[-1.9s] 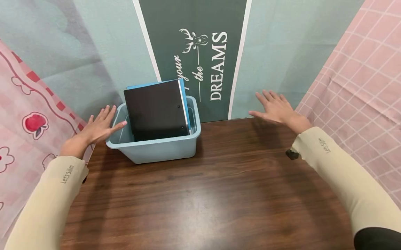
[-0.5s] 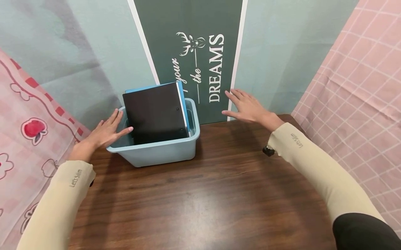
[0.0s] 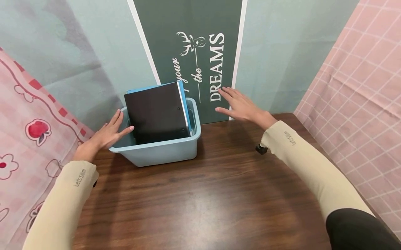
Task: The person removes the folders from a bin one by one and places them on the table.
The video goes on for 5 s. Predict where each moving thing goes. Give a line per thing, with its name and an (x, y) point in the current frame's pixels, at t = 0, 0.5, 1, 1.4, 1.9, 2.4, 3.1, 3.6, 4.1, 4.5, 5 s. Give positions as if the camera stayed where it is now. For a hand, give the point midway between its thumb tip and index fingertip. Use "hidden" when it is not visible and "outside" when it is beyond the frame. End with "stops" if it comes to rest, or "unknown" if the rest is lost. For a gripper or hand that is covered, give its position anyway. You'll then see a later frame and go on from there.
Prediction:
right hand: (221, 99) (210, 98) (198, 98) unknown

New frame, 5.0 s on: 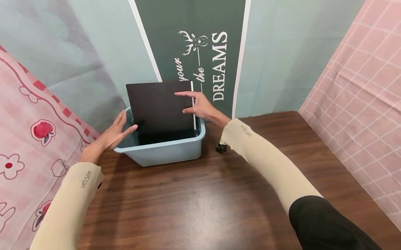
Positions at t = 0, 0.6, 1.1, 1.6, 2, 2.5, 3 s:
black folder: (162, 114) (162, 113) (164, 111) (167, 108) (168, 106) (169, 102) (172, 96)
right hand: (181, 102) (183, 102) (186, 100) (190, 97) (191, 94) (194, 92) (200, 85)

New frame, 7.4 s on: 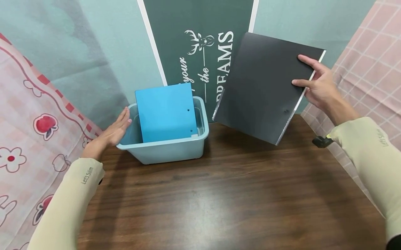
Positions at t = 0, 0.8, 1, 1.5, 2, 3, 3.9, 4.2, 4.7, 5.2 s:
black folder: (264, 87) (276, 104) (278, 109) (283, 119) (285, 123) (292, 134) (296, 135) (296, 137) (296, 140) (295, 142)
right hand: (301, 68) (307, 80) (307, 84) (307, 93) (307, 98) (310, 111) (306, 116) (306, 119) (306, 124) (304, 127)

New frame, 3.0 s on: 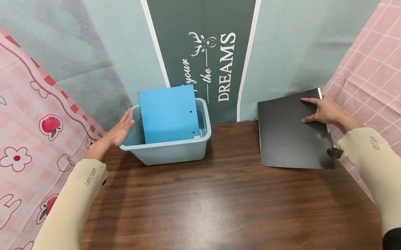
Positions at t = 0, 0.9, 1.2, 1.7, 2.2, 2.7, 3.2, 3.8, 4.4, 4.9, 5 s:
black folder: (294, 132) (298, 133) (298, 135) (297, 138) stops
right hand: (311, 109) (307, 115) (307, 117) (306, 123) (304, 125) (305, 126) (304, 121) (296, 116) (288, 115) (279, 114) (277, 113)

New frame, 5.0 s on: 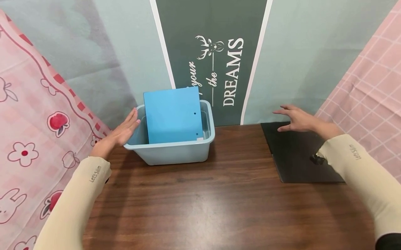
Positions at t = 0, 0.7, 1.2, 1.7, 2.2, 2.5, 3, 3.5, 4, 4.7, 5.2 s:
right hand: (282, 122) (269, 116) (262, 114) (255, 111) (247, 110) (244, 110) (238, 109) (230, 108) (224, 107) (216, 104) (210, 103)

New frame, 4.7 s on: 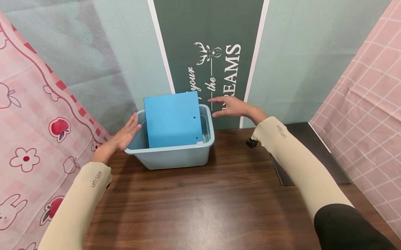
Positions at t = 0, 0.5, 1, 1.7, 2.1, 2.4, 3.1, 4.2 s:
right hand: (215, 108) (208, 107) (204, 104) (198, 104) (196, 106) (194, 104) (190, 107) (193, 108)

